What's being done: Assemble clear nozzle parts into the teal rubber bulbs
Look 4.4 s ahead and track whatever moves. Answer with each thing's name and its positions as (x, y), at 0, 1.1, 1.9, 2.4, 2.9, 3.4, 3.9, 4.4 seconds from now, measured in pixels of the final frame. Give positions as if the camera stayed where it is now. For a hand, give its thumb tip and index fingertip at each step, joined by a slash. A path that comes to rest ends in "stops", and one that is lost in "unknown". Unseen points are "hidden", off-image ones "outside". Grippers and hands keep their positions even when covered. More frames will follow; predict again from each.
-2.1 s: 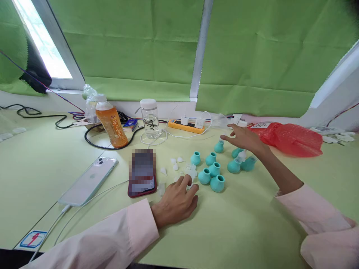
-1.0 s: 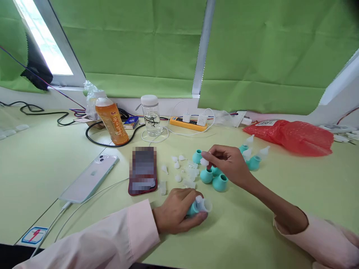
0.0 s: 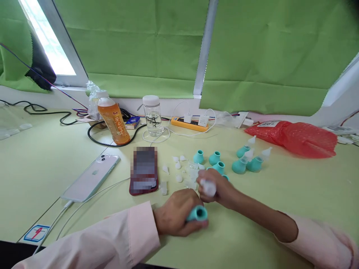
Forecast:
teal rubber bulb: (197, 214) (189, 182) (187, 186) (188, 186) stops
clear nozzle connector: (208, 188) (199, 213) (206, 191) (210, 195) (212, 200) (225, 210) (217, 158) hidden
left hand: (207, 226)/(204, 215) (191, 179)/(194, 171) (199, 195)/(205, 190) (201, 196)/(205, 196) (203, 197)/(205, 200) (195, 184)/(199, 187) (185, 169)/(184, 169) (186, 172)/(184, 172)
right hand: (197, 170)/(214, 186) (193, 224)/(199, 220) (199, 203)/(204, 198) (207, 203)/(212, 203) (211, 208)/(219, 209) (225, 212)/(232, 215) (215, 159)/(221, 163) (248, 146)/(253, 134)

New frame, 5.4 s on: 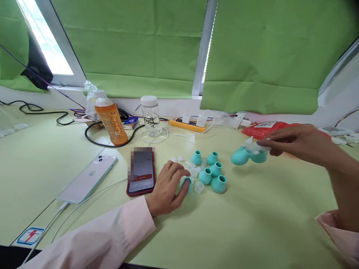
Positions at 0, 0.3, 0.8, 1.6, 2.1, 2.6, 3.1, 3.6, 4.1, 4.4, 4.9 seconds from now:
pair of teal rubber bulbs: (249, 155) (235, 221) (213, 226) (215, 231) (216, 234) (219, 240) (209, 214) (209, 211) (210, 215) (212, 217) (211, 221)
pair of white nozzle tips: (259, 146) (256, 202) (210, 200) (221, 195) (212, 190) (226, 169) (237, 152) hidden hidden hidden hidden
clear nozzle connector: hidden (244, 210) (208, 211) (210, 211) (210, 208) (221, 218) (209, 202) (203, 196) (198, 195) (198, 196) (201, 199)
clear nozzle connector: hidden hidden (219, 214) (221, 213) (220, 211) (231, 227) (219, 209) (214, 198) (210, 197) (209, 196) (211, 201)
left hand: (187, 183)/(191, 179) (218, 263)/(215, 209) (224, 225)/(222, 218) (229, 229)/(224, 227) (229, 226)/(226, 222) (236, 249)/(228, 246) (227, 226)/(214, 217) (220, 210)/(215, 206) (219, 210)/(216, 206) (216, 205)/(220, 199) (217, 209)/(219, 210)
right hand: (262, 144)/(265, 147) (256, 211)/(261, 217) (205, 192)/(219, 199) (212, 170)/(226, 195) (204, 175)/(209, 187) (203, 187)/(216, 202) (224, 154)/(234, 158) (225, 152)/(227, 152) (219, 200)/(212, 196) (218, 199)/(213, 198) (221, 198)/(216, 201)

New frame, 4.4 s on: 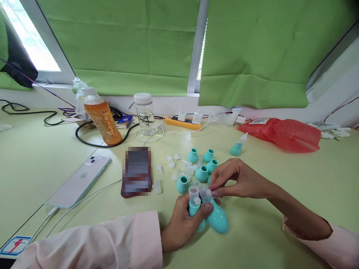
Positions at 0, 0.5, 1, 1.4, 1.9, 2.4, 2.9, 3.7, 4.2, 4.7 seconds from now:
pair of teal rubber bulbs: (208, 216) (208, 220) (203, 209) (206, 215) (205, 214) (200, 211) (195, 207) (194, 208) (196, 207) (202, 210)
clear nozzle connector: (194, 195) (197, 198) (191, 187) (195, 190) (192, 189) (191, 191) (191, 193) (190, 192) (190, 192) (194, 194)
clear nozzle connector: (205, 194) (207, 199) (200, 187) (205, 190) hidden hidden hidden hidden hidden hidden
left hand: (212, 203)/(216, 197) (213, 208)/(216, 208) (206, 194)/(205, 196) (213, 197)/(206, 204) (210, 196)/(209, 188) (207, 197)/(206, 190) (203, 201)/(202, 195) (205, 202)/(204, 192) (203, 201)/(201, 191) (209, 202)/(205, 199)
right hand: (214, 197)/(210, 197) (217, 197)/(213, 199) (225, 182)/(221, 184) (200, 159)/(197, 161) (199, 194)/(197, 198) (200, 195)/(202, 203) (199, 198)/(198, 204) (200, 202)/(198, 204) (201, 200)/(199, 200) (206, 199)/(206, 204)

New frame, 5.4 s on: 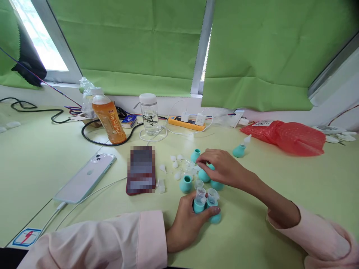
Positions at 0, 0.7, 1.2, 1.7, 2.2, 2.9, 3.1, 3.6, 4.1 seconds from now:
pair of teal rubber bulbs: (207, 210) (206, 217) (213, 230) (215, 236) (214, 232) (213, 226) (214, 225) (218, 233) (212, 211)
clear nozzle connector: (201, 196) (213, 211) (212, 213) (216, 222) (219, 212) (227, 210) (227, 213) (229, 208) (227, 162)
clear nozzle connector: (213, 196) hidden hidden hidden hidden hidden hidden hidden (221, 204)
left hand: (218, 207)/(210, 208) (215, 219)/(222, 214) (213, 220)/(211, 221) (219, 229)/(214, 233) unknown
right hand: (201, 164)/(200, 168) (204, 204)/(211, 212) (203, 210)/(212, 219) (207, 214)/(218, 226) (211, 206)/(220, 220) (216, 204)/(222, 217) (216, 204)/(220, 219) (214, 206)/(225, 219) (211, 160)/(223, 168)

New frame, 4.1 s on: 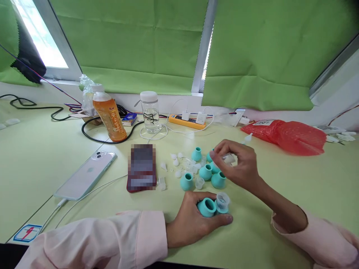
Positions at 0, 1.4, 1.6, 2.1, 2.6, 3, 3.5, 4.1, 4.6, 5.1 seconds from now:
pair of teal rubber bulbs: (213, 208) (215, 225) (216, 223) (205, 201) hidden (231, 154) stops
teal rubber bulb: (241, 149) (241, 149) (241, 149) (241, 149) (241, 149) (241, 149) (241, 149) (246, 133) (207, 219) (204, 219)
clear nozzle connector: (223, 201) (232, 173) (218, 157) hidden hidden hidden hidden hidden hidden hidden
white pointed nozzle tip: (248, 138) (248, 138) (248, 138) (248, 138) (248, 138) (248, 138) (256, 132) (266, 124) (239, 139) (209, 156)
clear nozzle connector: hidden hidden hidden hidden hidden hidden hidden (255, 129) (215, 209) (207, 194)
left hand: (235, 219)/(230, 211) (229, 231)/(239, 222) (234, 235)/(235, 213) (223, 214)/(205, 182) (220, 224)/(210, 184) (218, 227)/(220, 200) (216, 224)/(221, 201) (215, 220)/(220, 207) (222, 222)/(223, 222) (209, 196)/(213, 202)
right hand: (213, 158)/(225, 166) (215, 161)/(228, 176) (217, 148)/(221, 156) (199, 197)/(198, 188) (226, 159)/(236, 164) (221, 146)/(229, 148) (230, 141)/(238, 142) (252, 124)/(255, 126) (202, 200)/(214, 215) (203, 158)/(203, 154)

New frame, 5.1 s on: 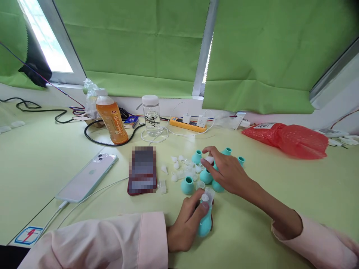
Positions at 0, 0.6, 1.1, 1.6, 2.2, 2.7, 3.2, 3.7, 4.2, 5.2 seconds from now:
teal rubber bulb: (205, 223) (203, 219) (207, 219) (203, 216) (204, 215) (204, 210) (213, 225) (223, 254) (214, 207) (173, 149)
clear nozzle connector: (208, 197) (205, 190) (203, 189) (202, 187) (206, 188) (205, 183) (218, 208) (224, 177) (220, 152) hidden
left hand: (210, 200)/(214, 206) (210, 197)/(203, 195) (207, 195)/(201, 196) (205, 192)/(200, 194) (205, 195)/(205, 191) (208, 195)/(211, 199) (220, 222)/(221, 223) (240, 261)/(236, 253) (219, 215)/(217, 204) (167, 150)/(173, 141)
right hand: (204, 161)/(203, 157) (214, 194)/(205, 196) (215, 192)/(209, 196) unknown

